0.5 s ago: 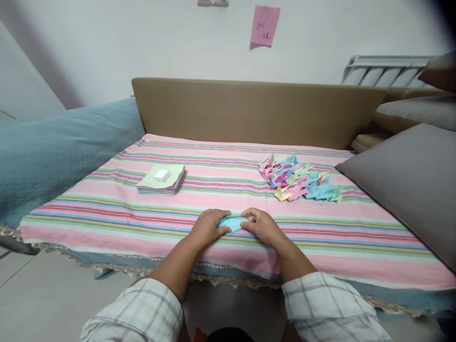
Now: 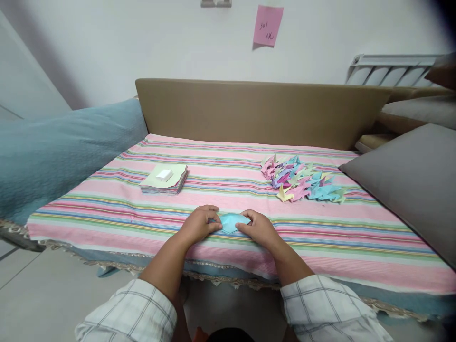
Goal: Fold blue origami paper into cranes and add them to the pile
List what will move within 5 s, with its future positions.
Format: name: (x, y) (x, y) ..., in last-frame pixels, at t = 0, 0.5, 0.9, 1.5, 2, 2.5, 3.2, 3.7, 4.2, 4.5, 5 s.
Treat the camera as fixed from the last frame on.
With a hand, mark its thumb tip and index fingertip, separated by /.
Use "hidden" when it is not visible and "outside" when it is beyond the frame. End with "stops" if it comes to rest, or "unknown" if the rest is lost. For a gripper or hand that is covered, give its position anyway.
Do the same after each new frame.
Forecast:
left hand: (221, 226)/(221, 226) (221, 225)/(216, 229) (220, 228)/(215, 228) (212, 225)/(206, 224) (205, 224)/(212, 221) (223, 239)/(229, 232) (222, 243)/(232, 234) stops
right hand: (238, 224)/(239, 219) (236, 225)/(238, 219) (236, 226)/(237, 219) (236, 227)/(237, 219) (237, 227)/(237, 219) (236, 226)/(237, 219) (240, 223)/(246, 227) (233, 225)/(239, 227) (234, 227)/(239, 226) (235, 227)/(232, 222) (234, 224)/(236, 228)

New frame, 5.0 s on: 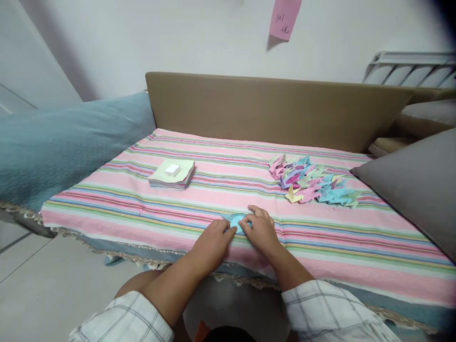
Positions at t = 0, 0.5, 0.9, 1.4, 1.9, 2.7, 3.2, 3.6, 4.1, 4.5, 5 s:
left hand: (227, 240)/(239, 230) (228, 241)/(239, 229) (229, 242)/(240, 231) (227, 241)/(240, 230) (227, 242)/(241, 230) (229, 241)/(241, 231) (234, 243)/(247, 229) (233, 243)/(245, 229) (218, 236)/(222, 229) (210, 225)/(209, 224) (237, 237)/(240, 226)
right hand: (241, 222)/(243, 225) (241, 222)/(241, 225) (246, 220)/(247, 214) (248, 225)/(255, 231) (249, 226)/(253, 230) (251, 225)/(258, 231) (251, 226)/(257, 230) (257, 225)/(257, 218) (256, 225)/(251, 219) (255, 224)/(251, 220) (243, 230)/(253, 241)

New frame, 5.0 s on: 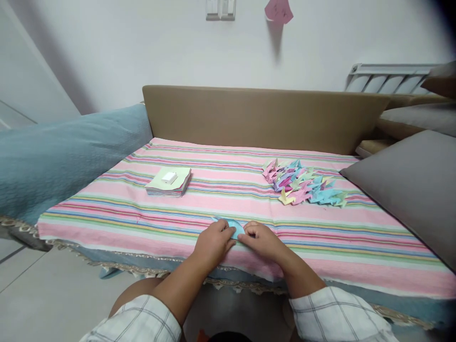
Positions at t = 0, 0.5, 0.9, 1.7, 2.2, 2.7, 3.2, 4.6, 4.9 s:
left hand: (233, 241)/(236, 230) (224, 231)/(233, 230) (233, 243)/(234, 237) (231, 234)/(227, 238) (228, 232)/(222, 238) (230, 234)/(223, 239) (237, 239)/(236, 235) (233, 235)/(229, 238) (234, 236)/(237, 230)
right hand: (238, 234)/(249, 244) (253, 231)/(242, 218) (242, 237)/(239, 236) (240, 227)/(241, 232) (238, 229)/(240, 230) (238, 230)/(241, 230) (250, 234)/(246, 229) (243, 227)/(247, 226) (244, 223)/(249, 225)

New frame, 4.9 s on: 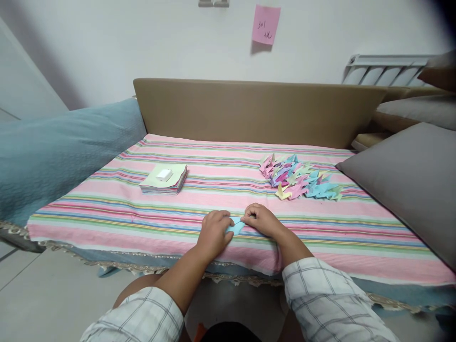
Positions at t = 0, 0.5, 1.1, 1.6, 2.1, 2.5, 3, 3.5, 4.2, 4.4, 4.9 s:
left hand: (231, 232)/(234, 227) (235, 236)/(242, 233) (235, 234)/(242, 231) (233, 234)/(241, 232) (234, 235)/(243, 229) (235, 234)/(242, 229) (235, 234)/(243, 229) (236, 234)/(242, 229) (237, 233)/(246, 225) stops
right hand: (241, 219)/(245, 221) (241, 220)/(246, 220) (246, 226)/(250, 218) (249, 222)/(246, 220) (248, 218)/(249, 223) (250, 219)/(248, 221) (251, 217)/(250, 223) (251, 218)/(251, 222) (252, 219)/(250, 215) (249, 223)/(249, 213) (254, 220)/(249, 213)

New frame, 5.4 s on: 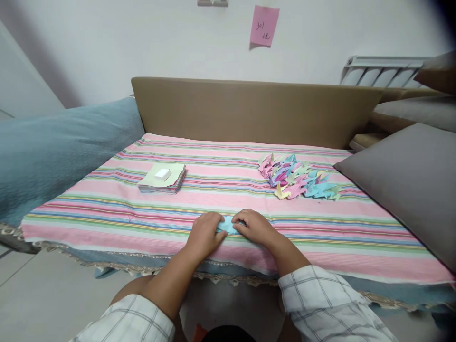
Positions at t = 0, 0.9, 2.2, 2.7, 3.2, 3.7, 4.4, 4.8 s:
blue origami paper: (228, 225) (226, 226) (225, 225) (230, 215) (231, 232) (230, 235) stops
left hand: (225, 232)/(224, 223) (218, 231)/(215, 233) (220, 233)/(214, 228) (225, 221)/(219, 208) (234, 221)/(230, 226) (234, 220)/(231, 222) (236, 221)/(231, 224) (238, 223)/(233, 226)
right hand: (235, 226)/(231, 224) (231, 231)/(231, 227) (232, 231)/(232, 225) (233, 221)/(234, 219) (234, 214)/(235, 213) (234, 214)/(234, 218) (235, 213)/(234, 217) (235, 212)/(238, 218)

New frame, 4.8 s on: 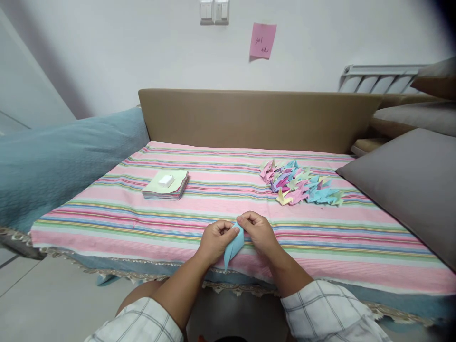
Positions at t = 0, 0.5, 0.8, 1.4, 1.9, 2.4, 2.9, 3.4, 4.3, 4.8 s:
blue origami paper: (234, 243) (236, 241) (235, 241) (231, 225) (241, 224) (245, 222) (245, 223) (243, 224) (243, 224) (237, 225)
left hand: (240, 229)/(236, 232) (244, 234)/(238, 233) (237, 223)/(235, 231) (223, 221)/(222, 209) (249, 260)/(240, 224) (241, 252)/(242, 225) (240, 252)/(240, 225) (247, 257)/(240, 225) stops
right hand: (237, 218)/(240, 224) (239, 214)/(242, 221) (238, 215)/(241, 222) (244, 214)/(247, 218) (251, 217)/(253, 221) (223, 244)/(221, 221) (227, 242)/(231, 216) (242, 231)/(250, 211) (263, 221)/(264, 207) (239, 227)/(237, 212)

